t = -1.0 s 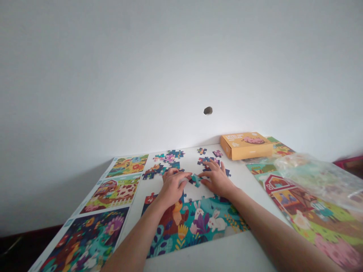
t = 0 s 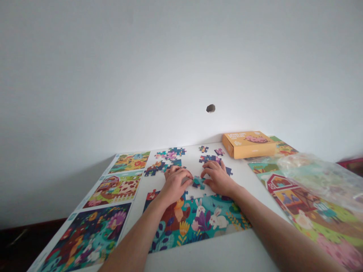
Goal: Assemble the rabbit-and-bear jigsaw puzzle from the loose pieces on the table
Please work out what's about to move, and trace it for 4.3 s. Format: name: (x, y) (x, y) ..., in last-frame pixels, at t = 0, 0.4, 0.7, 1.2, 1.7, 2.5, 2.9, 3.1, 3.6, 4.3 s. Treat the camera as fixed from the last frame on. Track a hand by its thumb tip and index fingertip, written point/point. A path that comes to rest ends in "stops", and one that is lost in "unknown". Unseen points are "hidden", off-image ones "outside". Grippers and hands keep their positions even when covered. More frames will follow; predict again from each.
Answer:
teal jigsaw piece: (197, 182) (200, 183) (201, 185) (196, 184) (196, 181) (204, 180) (204, 185) (203, 186) (202, 186) (193, 187)
left hand: (191, 181)/(192, 180) (193, 183)/(194, 183) (195, 187)/(196, 186) (190, 179)/(195, 175) (190, 177)/(194, 174) (193, 182)/(197, 176) (193, 183)/(197, 179) (194, 184)/(197, 181) (195, 185)/(197, 183) (187, 180)/(194, 181)
right hand: (207, 181)/(202, 178) (206, 180)/(201, 177) (206, 180)/(202, 181) (202, 185)/(196, 176) (200, 182)/(198, 177) (209, 179)/(212, 177) (210, 186)/(205, 178) (209, 187)/(205, 182) (209, 184)/(206, 183) (198, 188)/(194, 184)

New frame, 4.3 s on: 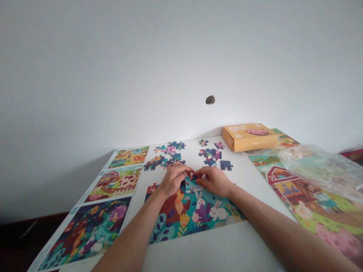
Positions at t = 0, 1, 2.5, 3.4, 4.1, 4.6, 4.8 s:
teal jigsaw piece: (192, 180) (197, 168) hidden (210, 164) stops
navy jigsaw piece with orange patch: hidden (182, 164) (195, 168) (175, 172) (175, 176) stops
left hand: (186, 174)/(194, 175) (178, 168)/(178, 161) (178, 163)/(180, 160) (165, 168)/(170, 166) (169, 170)/(174, 170) (174, 177)/(175, 171) (174, 177)/(175, 171)
right hand: (198, 181)/(193, 177) (207, 167)/(203, 163) (201, 169)/(197, 163) (184, 170)/(179, 166) (183, 172)/(178, 169) (181, 175)/(179, 170) (181, 174)/(179, 170)

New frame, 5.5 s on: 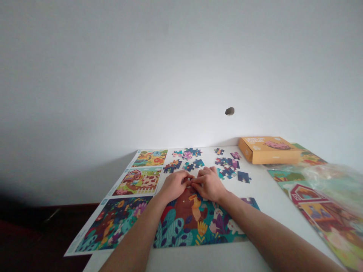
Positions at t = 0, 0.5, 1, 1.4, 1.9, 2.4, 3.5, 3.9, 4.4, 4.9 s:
left hand: (190, 181)/(194, 178) (189, 181)/(193, 180) (183, 176)/(191, 169) (185, 175)/(190, 168) (185, 175)/(188, 168) (184, 172)/(188, 166) (185, 174)/(186, 167) (184, 174)/(187, 167) (185, 174)/(182, 170) (184, 173)/(181, 168)
right hand: (193, 185)/(193, 187) (197, 177)/(201, 184) (197, 175)/(201, 183) (200, 172)/(202, 180) (202, 171)/(203, 179) (201, 171)/(202, 178) (199, 178)/(193, 175) (203, 175)/(197, 173) (208, 170)/(202, 169) (207, 170)/(202, 166)

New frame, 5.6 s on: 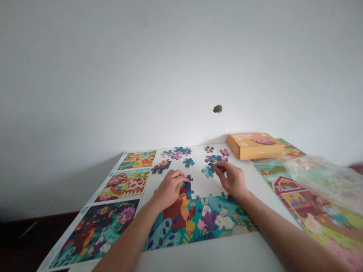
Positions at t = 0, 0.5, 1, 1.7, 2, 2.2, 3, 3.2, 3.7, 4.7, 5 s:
teal and navy jigsaw piece: (212, 166) (215, 179) (214, 186) (212, 186) (204, 190) (203, 189) (200, 185) (196, 190) (195, 190) (202, 181) (201, 176)
left hand: (183, 181)/(191, 183) (188, 190)/(191, 184) stops
right hand: (217, 169)/(216, 167) (217, 177)/(215, 176) (217, 183)/(214, 183) (212, 178)/(206, 175) (205, 182)/(199, 181) (205, 186)/(195, 182) (203, 185)/(198, 179) (202, 188)/(198, 185) (202, 188)/(199, 186) (207, 180)/(205, 180) (206, 184)/(202, 183)

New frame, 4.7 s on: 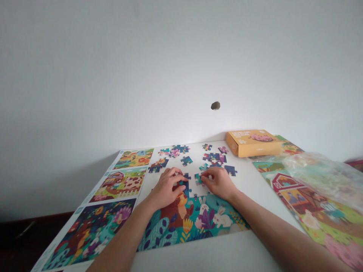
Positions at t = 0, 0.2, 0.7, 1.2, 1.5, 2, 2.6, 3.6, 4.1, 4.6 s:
teal and navy jigsaw piece: (199, 178) (198, 174) (198, 163) stops
dark patterned jigsaw piece: (154, 168) (154, 168) (155, 168) (155, 167) (158, 169) (159, 172) (187, 174) (174, 177) stops
left hand: (184, 186)/(188, 182) (184, 186)/(188, 182) (159, 171)/(154, 163) (160, 168)/(157, 161) (162, 171)/(159, 165) (169, 168)/(171, 164) (184, 183)/(186, 176) (165, 176)/(174, 170) (170, 179)/(178, 171) (170, 180)/(179, 173)
right hand: (204, 177)/(202, 177) (203, 181)/(199, 181) (203, 182)/(199, 173) (203, 180)/(199, 173) (203, 179)/(199, 175) (203, 179)/(197, 170) (203, 183)/(193, 171) (203, 186)/(193, 178) stops

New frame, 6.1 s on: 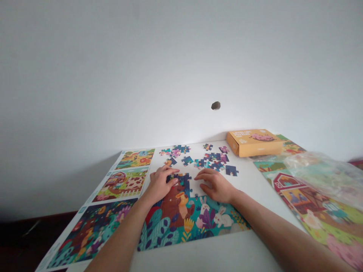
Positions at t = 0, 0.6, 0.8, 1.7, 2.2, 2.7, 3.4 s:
left hand: (175, 179)/(179, 172) (176, 178)/(175, 174) (174, 176)/(174, 172) (175, 176)/(176, 174) (176, 180)/(179, 174) (176, 181)/(177, 175) (186, 185)/(189, 170)
right hand: (203, 186)/(195, 181) (203, 186)/(195, 182) (203, 186)/(195, 182) (203, 186)/(195, 183) (203, 186)/(196, 183) (203, 185)/(195, 183) (187, 217)/(185, 183)

